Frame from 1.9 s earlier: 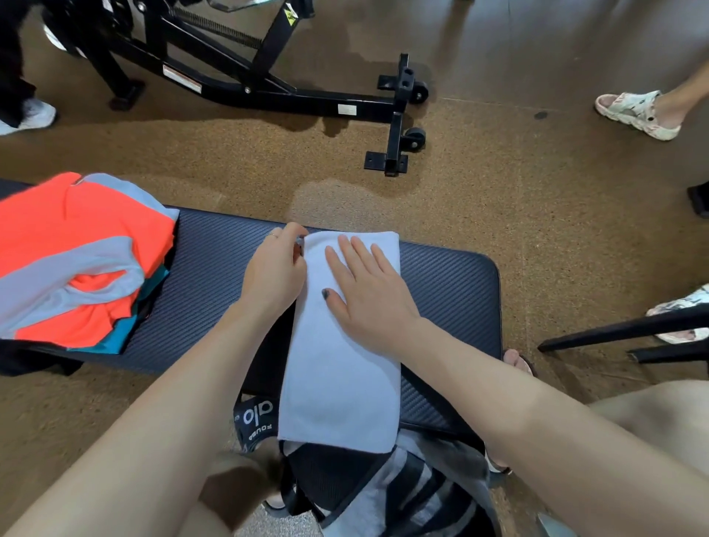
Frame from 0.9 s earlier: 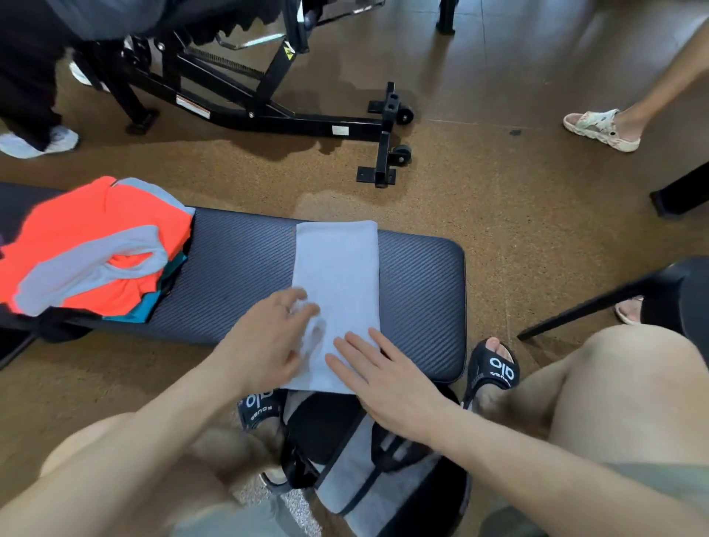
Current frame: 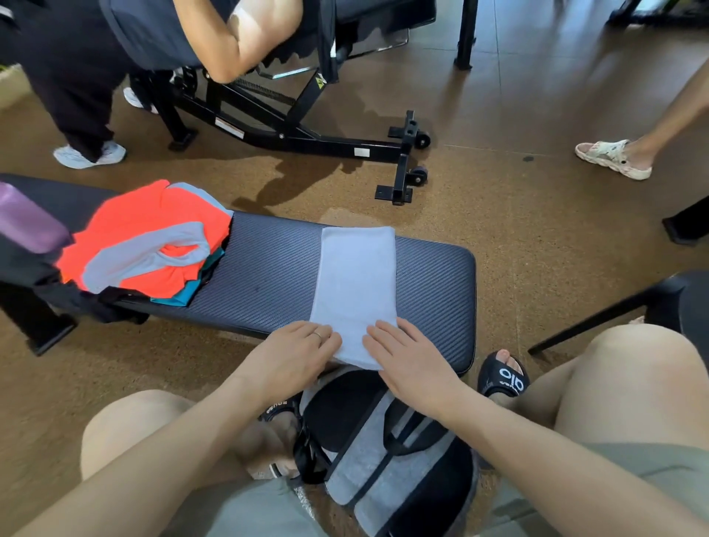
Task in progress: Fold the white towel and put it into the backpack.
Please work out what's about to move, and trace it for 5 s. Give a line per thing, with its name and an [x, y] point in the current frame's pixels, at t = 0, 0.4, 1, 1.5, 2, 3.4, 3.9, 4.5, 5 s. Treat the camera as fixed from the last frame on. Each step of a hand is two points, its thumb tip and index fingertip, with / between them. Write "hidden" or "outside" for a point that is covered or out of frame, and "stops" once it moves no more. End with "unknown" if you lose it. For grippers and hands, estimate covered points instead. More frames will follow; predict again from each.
white towel: [354, 296] [359, 299] [359, 286] [358, 284] [359, 282] [355, 270] [355, 265] [350, 270] [352, 298]
left hand: [314, 361]/[326, 349] [324, 355]/[343, 337] [331, 322]/[317, 332] [326, 299]/[320, 316] [328, 318]/[341, 305] [326, 281]/[317, 266] [328, 295]/[343, 282] [330, 292]/[328, 283] [328, 297]/[330, 279]
right hand: [386, 374]/[373, 341] [397, 372]/[382, 342] [389, 310]/[404, 328] [392, 295]/[403, 308] [397, 298]/[396, 296] [393, 267]/[397, 266] [397, 276]/[389, 272] [383, 283]/[377, 272] [368, 276]/[367, 272]

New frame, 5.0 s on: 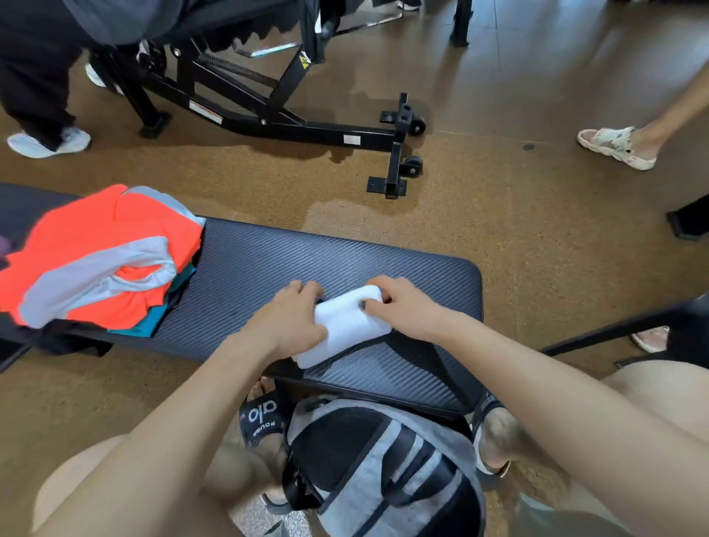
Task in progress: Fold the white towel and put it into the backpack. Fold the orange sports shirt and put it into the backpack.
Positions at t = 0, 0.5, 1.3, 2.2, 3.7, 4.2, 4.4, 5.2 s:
white towel: [343, 326] [369, 340] [462, 392] [354, 445] hidden hidden hidden hidden
orange and teal sports shirt: [100, 258] [100, 258] [100, 258] [100, 258] [100, 258] [100, 258] [100, 258] [155, 269]
gray and black backpack: [382, 471] [382, 471] [385, 481] [368, 517] [391, 501] [392, 477] stops
left hand: [316, 326]/[318, 302] [359, 364]/[373, 352] [401, 470]/[399, 400] outside [377, 517]/[372, 489] [252, 326]/[239, 304] [184, 313]/[143, 277] [285, 287]/[279, 299]
right hand: [362, 301]/[360, 293] [369, 314]/[372, 320] [454, 380]/[468, 355] [355, 479]/[363, 432] [411, 428]/[411, 419] [347, 339]/[345, 341] [301, 321]/[298, 320] [291, 250]/[290, 269]

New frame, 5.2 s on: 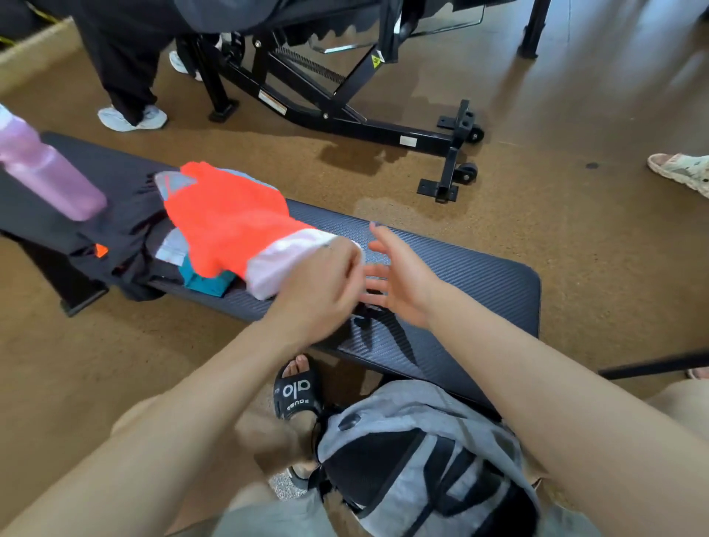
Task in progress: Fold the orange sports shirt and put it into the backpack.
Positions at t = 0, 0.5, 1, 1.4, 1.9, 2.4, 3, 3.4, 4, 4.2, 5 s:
orange and teal sports shirt: [246, 230] [381, 298] [405, 307] [412, 302] [406, 305] [399, 294] [398, 298] [414, 282] [399, 292] [398, 294] [384, 292]
left hand: [359, 262]/[353, 273] [384, 344]/[367, 293] [354, 331]/[347, 289] [391, 308]/[375, 320] [345, 314]/[324, 273] [326, 303]/[292, 256] [306, 283]/[300, 277] [281, 200]/[283, 205] [327, 275]/[272, 261] [327, 278]/[279, 252] [265, 254]/[260, 229]
right hand: [366, 230]/[357, 249] [484, 311]/[484, 302] [472, 334]/[464, 294] [453, 317]/[454, 321] [486, 308]/[476, 273] [476, 294]/[473, 301] [507, 309]/[514, 317] [547, 220]/[538, 230] [397, 246]/[394, 228] [359, 248]/[362, 237] [383, 191]/[388, 179]

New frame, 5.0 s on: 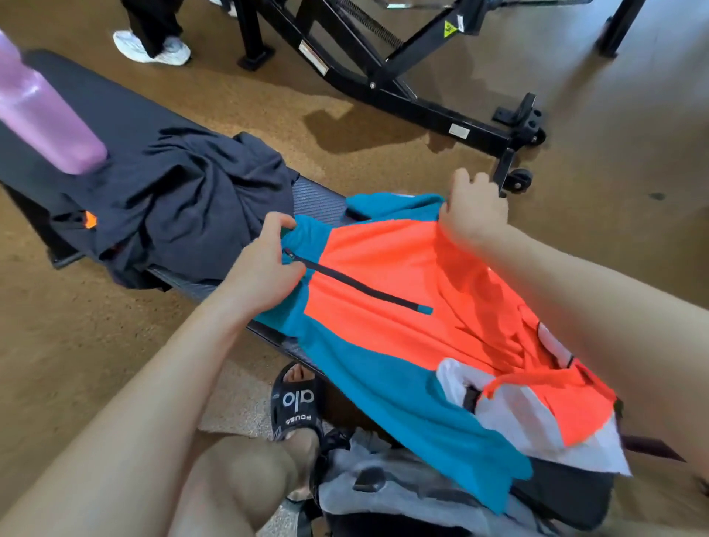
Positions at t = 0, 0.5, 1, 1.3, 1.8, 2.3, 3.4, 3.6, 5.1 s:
orange and teal sports shirt: [432, 332] [432, 336] [432, 332] [428, 327] [443, 332] [450, 343] [467, 363] [454, 361] [465, 377]
left hand: [296, 263]/[294, 229] [300, 280]/[331, 241] [301, 273]/[329, 236] [285, 269]/[292, 232] [342, 351]/[330, 307] [388, 418]/[380, 350] [383, 406]/[369, 319] [348, 405]/[341, 318] outside
right hand: [451, 204]/[458, 188] [392, 262]/[402, 247] [374, 227]/[361, 216] [356, 247]/[354, 211] [394, 427]/[398, 419] [476, 425]/[483, 378] [602, 399]/[603, 395] [637, 431]/[648, 427] [586, 480]/[573, 498]

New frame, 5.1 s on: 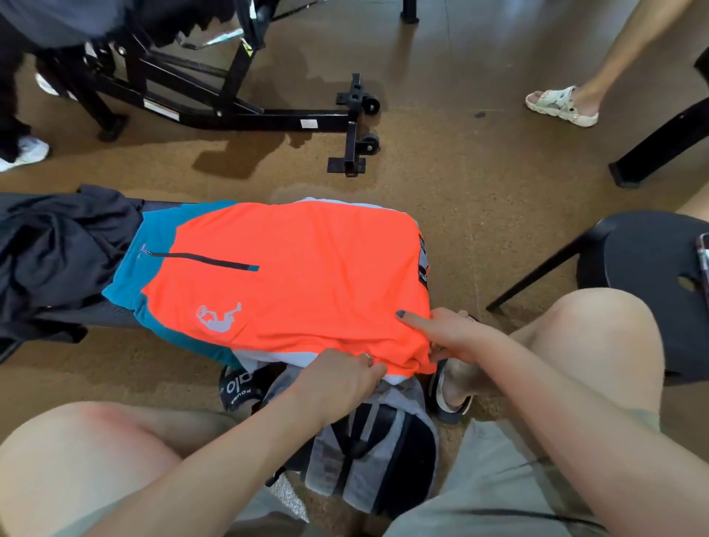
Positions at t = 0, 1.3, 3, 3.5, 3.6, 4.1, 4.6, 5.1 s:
orange and teal sports shirt: [294, 282] [286, 278] [280, 278] [283, 270] [286, 270] [264, 276] [275, 274] [281, 278]
left hand: [357, 397]/[358, 390] [250, 304]/[240, 320] [149, 292]/[112, 288] [213, 261]/[191, 229] [213, 260]/[192, 231] [149, 228]/[149, 237] [206, 254]/[202, 233] [205, 229]/[187, 223]
right hand: [396, 312]/[406, 332] [297, 298]/[293, 266] [250, 204]/[249, 206] [250, 174]/[251, 168] [256, 167]/[261, 153] [274, 231]/[239, 225] [261, 256]/[255, 238] [266, 225]/[284, 195]

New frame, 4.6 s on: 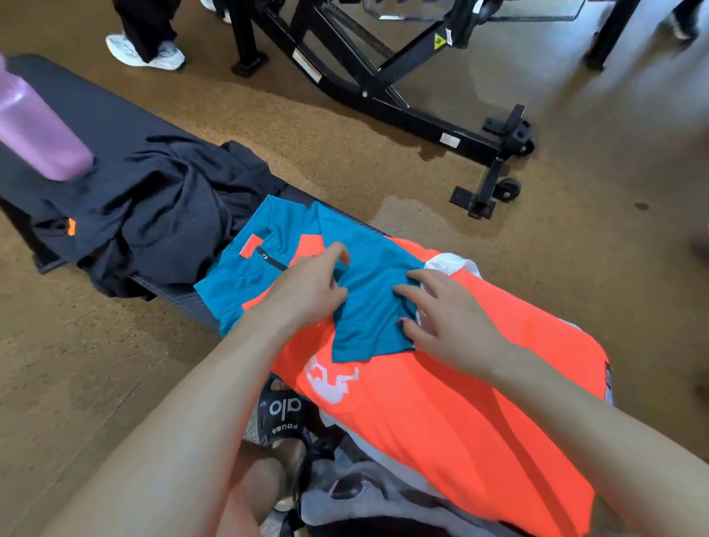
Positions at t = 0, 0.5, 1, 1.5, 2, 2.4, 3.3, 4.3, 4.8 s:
orange and teal sports shirt: [415, 354] [414, 355] [412, 349] [412, 346] [424, 351] [421, 364] [422, 382] [419, 392] [415, 394]
left hand: [342, 289]/[347, 262] [352, 259]/[331, 239] [354, 250]/[338, 220] [347, 266]/[354, 240] [259, 280]/[243, 274] [252, 367]/[239, 345] [278, 411]/[291, 403] [261, 391]/[285, 375] [259, 386]/[270, 380]
right hand: [405, 322]/[402, 292] [419, 280]/[448, 247] [449, 273]/[462, 227] [443, 300]/[478, 253] [409, 381]/[410, 330] [353, 462]/[336, 413] [336, 492]/[319, 430] [276, 489]/[281, 468] [299, 500]/[290, 499]

